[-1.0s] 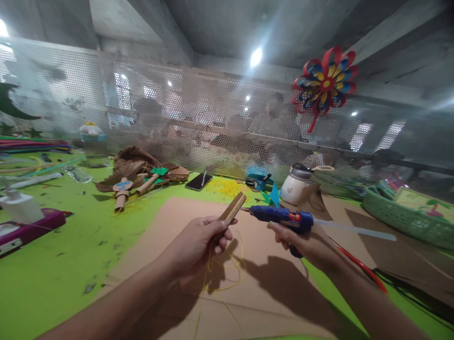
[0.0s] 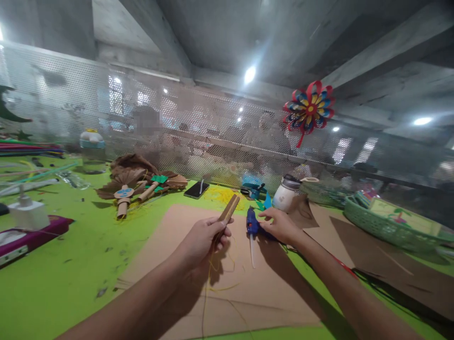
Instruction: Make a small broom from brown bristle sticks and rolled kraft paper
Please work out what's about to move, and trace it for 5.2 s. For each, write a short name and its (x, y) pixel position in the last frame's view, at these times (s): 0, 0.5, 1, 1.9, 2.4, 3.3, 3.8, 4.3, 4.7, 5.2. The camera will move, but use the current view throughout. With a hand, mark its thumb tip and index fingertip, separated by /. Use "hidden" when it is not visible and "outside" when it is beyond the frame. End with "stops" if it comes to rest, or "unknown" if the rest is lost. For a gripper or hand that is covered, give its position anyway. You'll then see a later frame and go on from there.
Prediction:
pleated kraft paper with yellow string: (226, 215) (248, 229) (253, 239) (250, 247) (251, 246) (253, 284) (254, 284) (255, 280) stops
left hand: (230, 223)/(234, 224) (246, 239)/(250, 243) (249, 246)/(255, 253) (242, 250)/(253, 264) (245, 247)/(260, 257) (252, 261)/(273, 319) (256, 268)/(262, 293) (255, 272)/(261, 293) (252, 265)/(262, 291) (250, 263)/(263, 283)
right hand: (260, 224)/(259, 221) (269, 214)/(261, 210) (270, 223)/(263, 231) (268, 246)/(261, 238) (269, 243)/(262, 231) (274, 266)/(268, 261) (275, 268)/(268, 260) (274, 276)/(265, 270) (272, 272)/(262, 268) (270, 269)/(261, 267)

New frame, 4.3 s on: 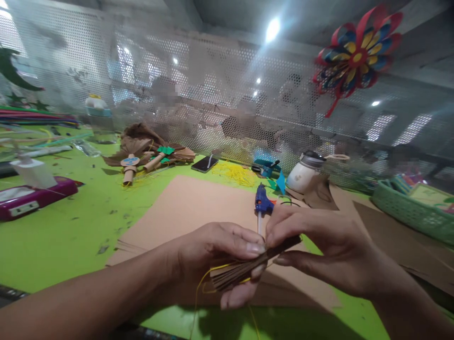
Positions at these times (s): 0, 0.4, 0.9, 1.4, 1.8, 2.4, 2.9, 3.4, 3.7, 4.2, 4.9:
blue hot glue gun: (262, 200) (262, 200) (262, 200) (262, 200) (262, 200) (262, 200) (262, 200) (262, 200) (262, 200) (263, 197) (281, 186)
pleated kraft paper with yellow string: (254, 262) (255, 259) (253, 257) (253, 256) (248, 247) (254, 218) (256, 243) (252, 254) (245, 231) (232, 200) (221, 186)
left hand: (256, 252)/(261, 277) (253, 243)/(263, 274) (251, 240)/(265, 265) (250, 242)/(261, 258) (247, 233)/(255, 259) (220, 177)/(224, 183) (261, 226)/(272, 259) (259, 238)/(263, 255) (254, 219)/(253, 228) (236, 194)/(234, 197) (222, 181)/(222, 182)
right hand: (280, 260)/(269, 253) (278, 255)/(265, 251) (275, 251)/(263, 248) (273, 250)/(260, 255) (279, 240)/(269, 235) (279, 219)/(270, 208) (281, 230)/(270, 222) (271, 228)/(257, 211) (270, 200)/(264, 190) (268, 207)/(264, 201) (278, 200)/(278, 189)

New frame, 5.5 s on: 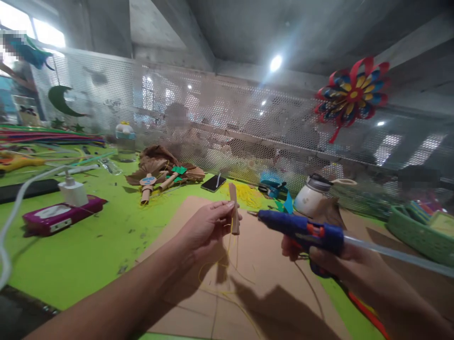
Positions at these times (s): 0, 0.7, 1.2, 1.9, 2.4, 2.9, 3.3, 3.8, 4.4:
blue hot glue gun: (306, 231) (295, 232) (296, 235) (296, 233) (297, 233) (299, 240) stops
pleated kraft paper with yellow string: (234, 209) (241, 219) (241, 223) (241, 225) (242, 225) (242, 227) stops
left hand: (239, 206)/(238, 210) (245, 216)/(245, 220) (245, 220)/(244, 225) (247, 222)/(245, 227) (245, 223)/(244, 227) (249, 225)/(245, 229) (249, 227)/(245, 232) stops
right hand: (305, 252)/(287, 247) (294, 246)/(286, 256) (297, 247)/(299, 269) (297, 244)/(298, 264) (299, 242)/(304, 267) (298, 250)/(305, 274) (297, 251)/(304, 274) (297, 246)/(303, 273) (295, 249)/(303, 277)

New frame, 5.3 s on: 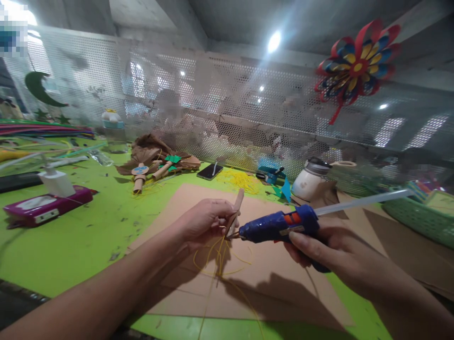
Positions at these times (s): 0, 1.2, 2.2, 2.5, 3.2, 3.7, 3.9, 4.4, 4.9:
blue hot glue gun: (284, 226) (284, 228) (271, 206) (266, 210) (271, 212) stops
pleated kraft paper with yellow string: (235, 213) (235, 213) (232, 206) (231, 204) (231, 196) (230, 195) (230, 196) (229, 201) (227, 203)
left hand: (241, 211)/(236, 217) (240, 211)/(236, 217) (238, 206)/(235, 209) (236, 203)/(232, 206) (235, 195)/(233, 198) (233, 194)/(233, 198) (234, 196)/(231, 198) (232, 200)/(231, 204) (233, 202)/(229, 205)
right hand: (289, 237)/(304, 266) (287, 241)/(296, 268) (275, 215)/(270, 207) (273, 212)/(268, 210) (228, 244)/(234, 262) (231, 253)/(234, 269) (231, 252)/(240, 273) (236, 255)/(241, 273) (231, 257)/(234, 276)

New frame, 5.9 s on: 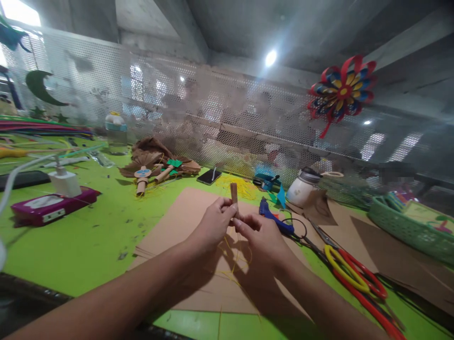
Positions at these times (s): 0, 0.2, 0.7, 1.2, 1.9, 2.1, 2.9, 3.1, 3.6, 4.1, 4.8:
pleated kraft paper with yellow string: (235, 205) (235, 204) (238, 209) (240, 210) (238, 214) (236, 215) (235, 220) (234, 222) (236, 225) stops
left hand: (240, 206)/(237, 209) (241, 205)/(239, 210) (243, 211)/(241, 216) (251, 220)/(243, 214) (245, 210)/(242, 214) (243, 205)/(240, 212) (238, 199)/(233, 212) (236, 201)/(232, 214) (244, 205)/(236, 221) (240, 206)/(234, 217) (240, 206)/(235, 216)
right hand: (233, 220)/(236, 228) (236, 222)/(238, 232) (237, 226)/(241, 239) (240, 226)/(240, 237) (237, 230)/(239, 241) (235, 235)/(239, 244) (233, 234)/(238, 250) (232, 235)/(236, 251) (233, 229)/(238, 249) (230, 231)/(234, 248) (235, 229)/(236, 247)

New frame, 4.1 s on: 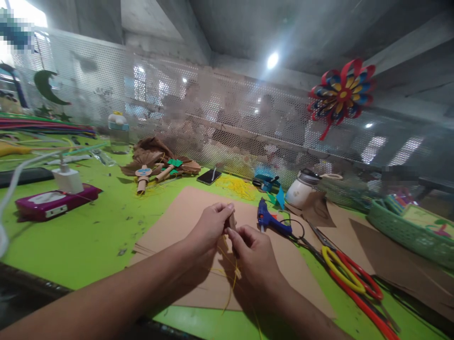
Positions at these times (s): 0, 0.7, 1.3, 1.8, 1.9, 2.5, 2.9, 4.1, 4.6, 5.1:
pleated kraft paper with yellow string: (233, 225) (233, 226) (235, 232) (233, 232) (230, 230) (232, 225) (235, 218) (238, 204) (238, 209) (238, 212)
left hand: (238, 206)/(232, 217) (238, 206)/(233, 216) (241, 208)/(238, 217) (237, 205)/(232, 214) (236, 202)/(231, 213) (237, 196)/(234, 204) (235, 193)/(237, 202) (245, 210)/(243, 207) (242, 201)/(243, 208) (241, 203)/(246, 214)
right hand: (228, 230)/(232, 247) (233, 228)/(233, 246) (237, 224)/(237, 246) (250, 215)/(235, 234) (253, 214)/(237, 234) (231, 236)/(229, 246) (233, 234)/(229, 242) (234, 228)/(228, 226) (234, 232)/(229, 234) (234, 240)/(231, 242)

